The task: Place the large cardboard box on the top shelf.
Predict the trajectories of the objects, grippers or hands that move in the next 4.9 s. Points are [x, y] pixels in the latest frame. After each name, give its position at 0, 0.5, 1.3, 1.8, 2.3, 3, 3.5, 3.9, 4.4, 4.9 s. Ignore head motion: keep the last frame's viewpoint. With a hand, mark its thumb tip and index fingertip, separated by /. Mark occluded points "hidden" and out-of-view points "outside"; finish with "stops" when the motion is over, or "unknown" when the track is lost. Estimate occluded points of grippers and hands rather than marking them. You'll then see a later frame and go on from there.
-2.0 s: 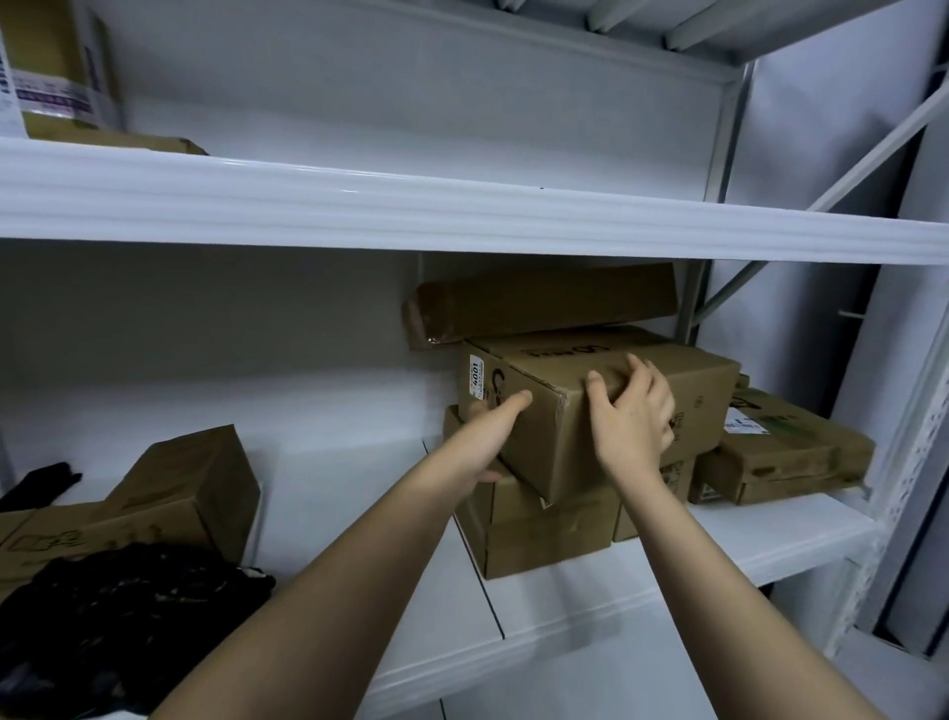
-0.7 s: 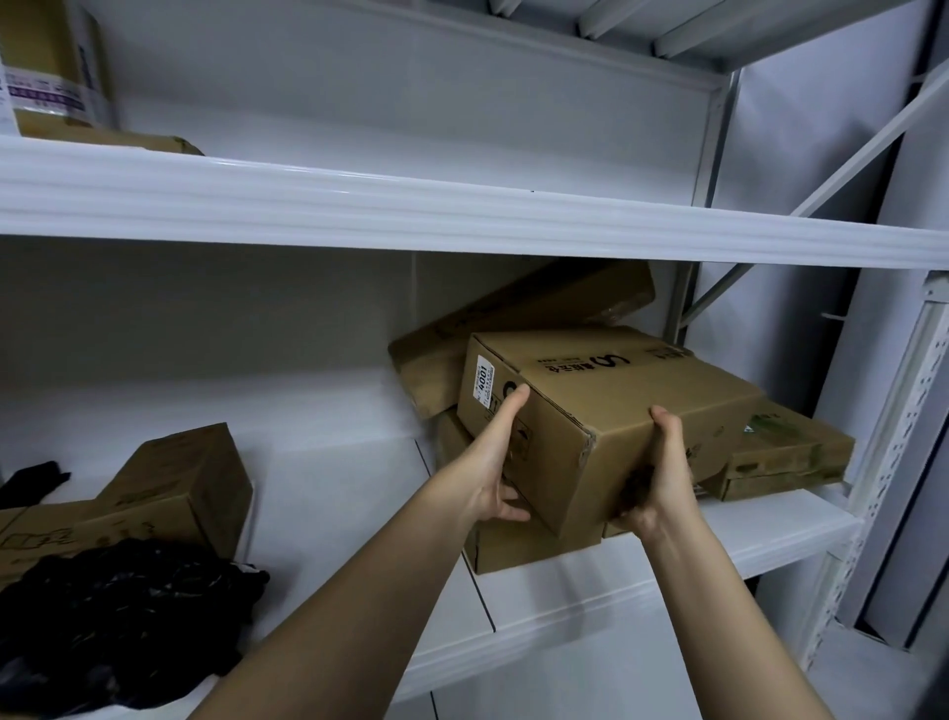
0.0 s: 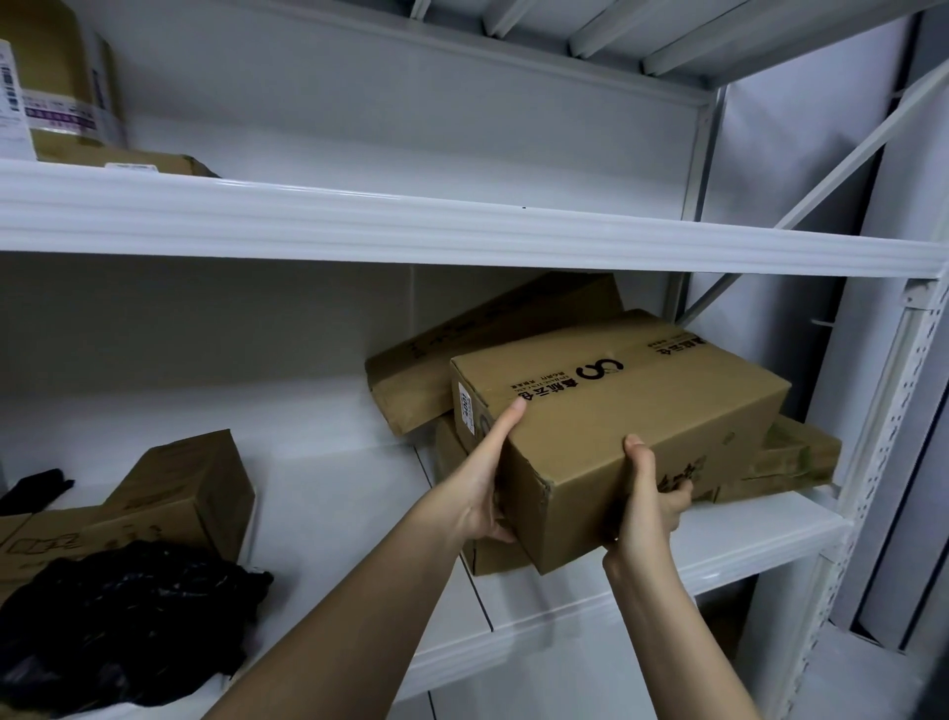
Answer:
large cardboard box labeled 4001: [611, 423] [610, 425] [635, 496] [733, 332] outside outside outside [259, 10] [274, 56] [244, 76]
left hand: [534, 401]/[524, 456] [505, 415]/[507, 457] [440, 515]/[410, 428] [331, 397]/[323, 210] outside outside outside [209, 1]/outside [208, 155]/[202, 182] [188, 177]/[186, 197]
right hand: [630, 440]/[684, 474] [616, 465]/[677, 481] [771, 580]/[724, 527] unknown

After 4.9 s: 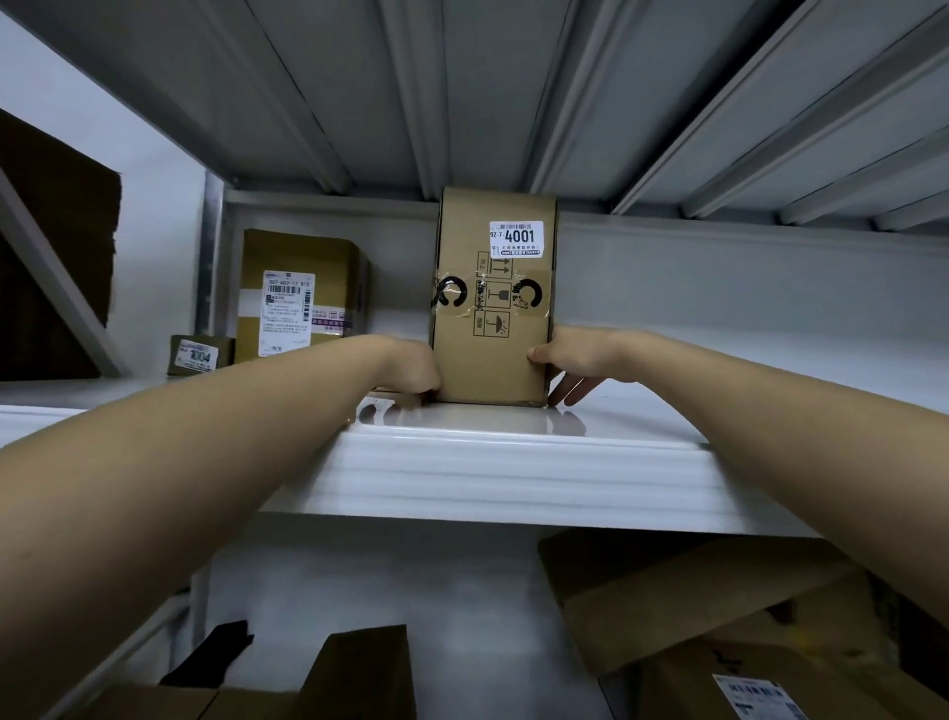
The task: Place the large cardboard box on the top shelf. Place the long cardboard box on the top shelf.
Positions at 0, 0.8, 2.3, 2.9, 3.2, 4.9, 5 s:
large cardboard box labeled 4001: [494, 297] [478, 293] [442, 293] stops
long cardboard box with Chinese print: [697, 594] [697, 594] [697, 594] [697, 594] [697, 594] [742, 558] [751, 563]
left hand: [432, 385]/[425, 401] [408, 365]/[400, 387] [476, 528]/[481, 420] outside/[552, 623] [608, 719]/[560, 624] [578, 566]/[584, 605] [581, 567]/[587, 606]
right hand: [532, 349]/[524, 370] [504, 353]/[520, 362] [599, 531]/[615, 431] outside/[635, 638] outside/[687, 636] [716, 539]/[731, 578] [733, 534]/[780, 598]

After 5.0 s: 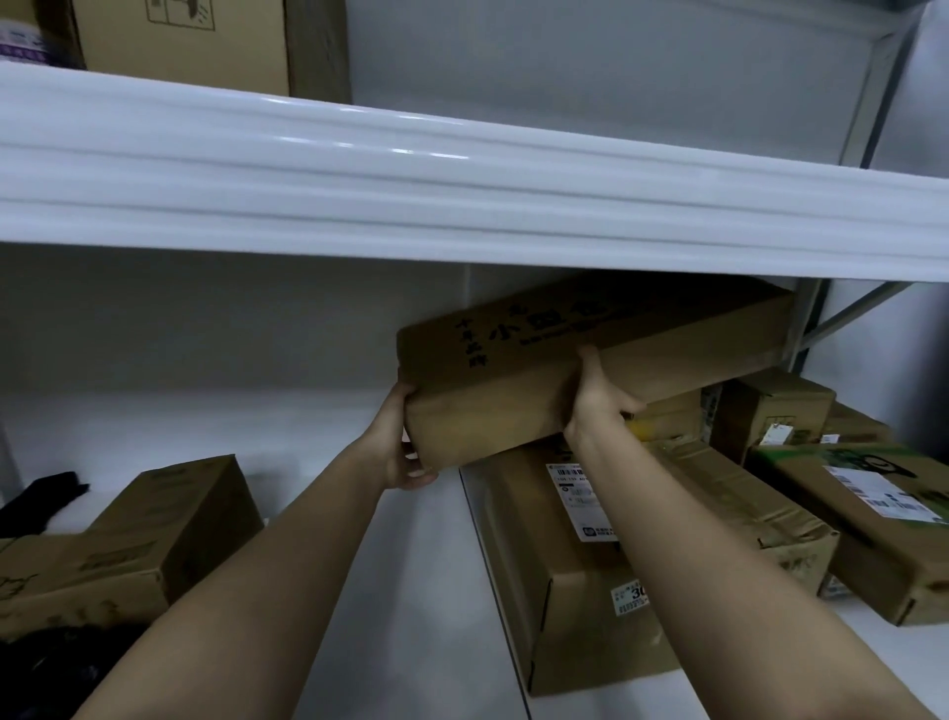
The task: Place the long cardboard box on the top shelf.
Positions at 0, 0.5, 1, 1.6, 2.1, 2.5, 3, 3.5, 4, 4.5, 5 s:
long cardboard box with Chinese print: [590, 361] [606, 378] [750, 479] outside outside hidden hidden hidden hidden outside outside
left hand: [422, 381]/[431, 419] [407, 384]/[432, 428] [420, 445]/[440, 481] [467, 608]/[476, 577] [444, 708]/[431, 571] [458, 637]/[455, 529] unknown
right hand: [580, 336]/[619, 395] [609, 367]/[664, 420] [689, 485]/[705, 517] [910, 666]/[801, 655] outside outside unknown

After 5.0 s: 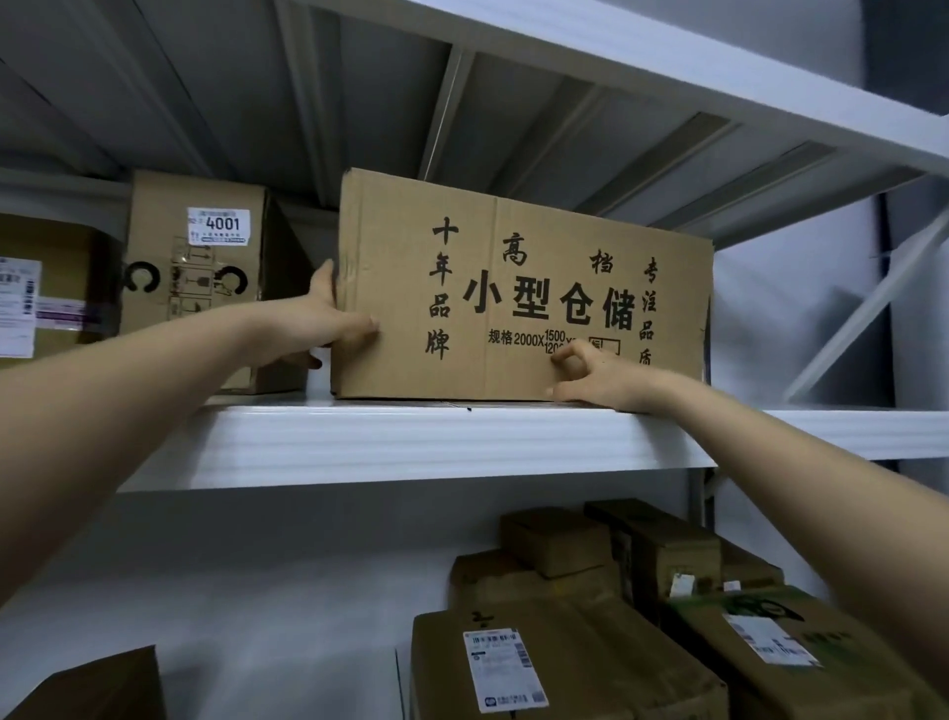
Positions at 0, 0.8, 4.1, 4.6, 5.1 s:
long cardboard box with Chinese print: [526, 294] [502, 310] hidden hidden [444, 323]
left hand: [380, 322]/[334, 262] [413, 388]/[461, 324] unknown
right hand: [542, 395]/[546, 358] [621, 331]/[649, 331] unknown

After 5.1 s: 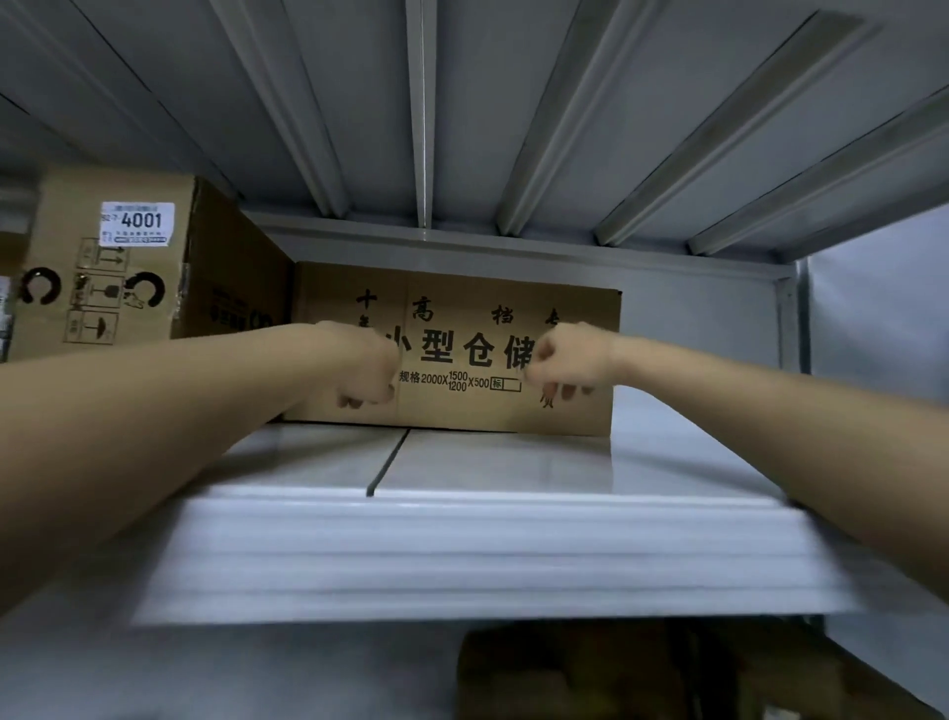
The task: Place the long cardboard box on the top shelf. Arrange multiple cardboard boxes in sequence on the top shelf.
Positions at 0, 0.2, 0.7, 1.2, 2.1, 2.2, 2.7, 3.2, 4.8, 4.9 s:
left hand: [384, 387]/[365, 401] [401, 386]/[384, 403] [391, 417]/[386, 422] outside/[347, 708] outside outside outside outside unknown
right hand: [517, 373]/[535, 385] [504, 376]/[521, 390] [439, 429]/[447, 440] outside outside outside outside outside unknown

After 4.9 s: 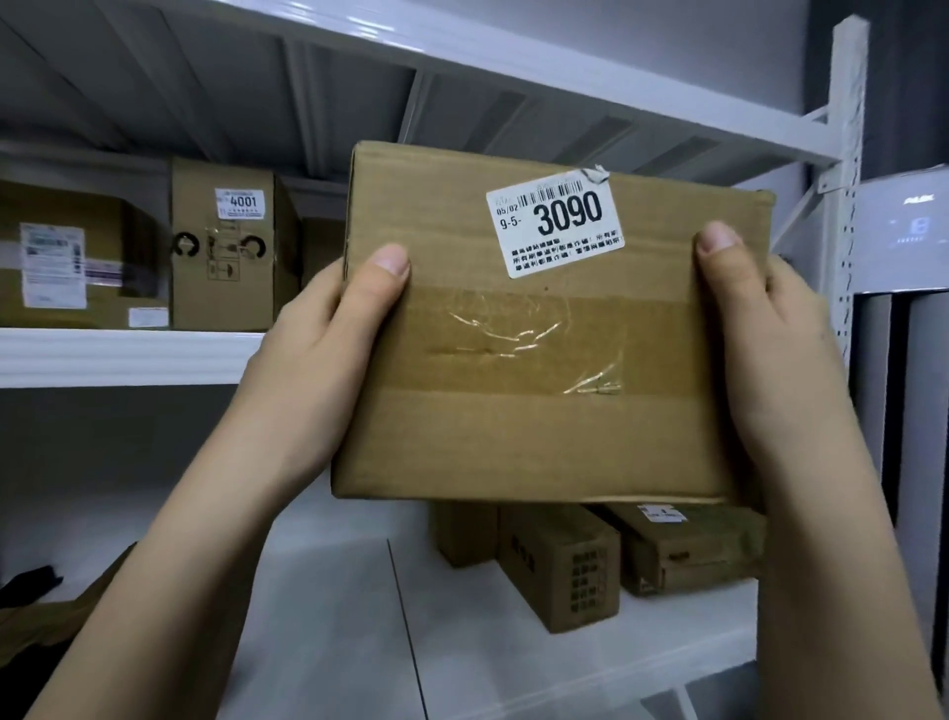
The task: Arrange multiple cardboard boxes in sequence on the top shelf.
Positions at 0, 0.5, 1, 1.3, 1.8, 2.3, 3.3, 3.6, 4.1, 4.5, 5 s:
cardboard box labeled 3090: [549, 327] [512, 202] [425, 247] [398, 252] [384, 269] [371, 274] [355, 282] stops
left hand: [395, 243]/[423, 257] [422, 135]/[392, 115] [356, 202]/[336, 184] [339, 214]/[318, 206] [341, 281]/[302, 275] [305, 304]/[276, 280] [333, 320]/[326, 334] [341, 317]/[309, 311] [335, 265]/[326, 273] [388, 298]/[379, 303] [444, 454]/[443, 452]
right hand: [717, 217]/[666, 258] [642, 132]/[616, 161] [509, 198]/[508, 206] [461, 217]/[473, 222] [443, 274]/[456, 278] [434, 301]/[455, 283] [410, 328]/[413, 317] [410, 322]/[410, 309] [427, 282]/[422, 289] [446, 299]/[441, 308] [475, 430]/[470, 440]

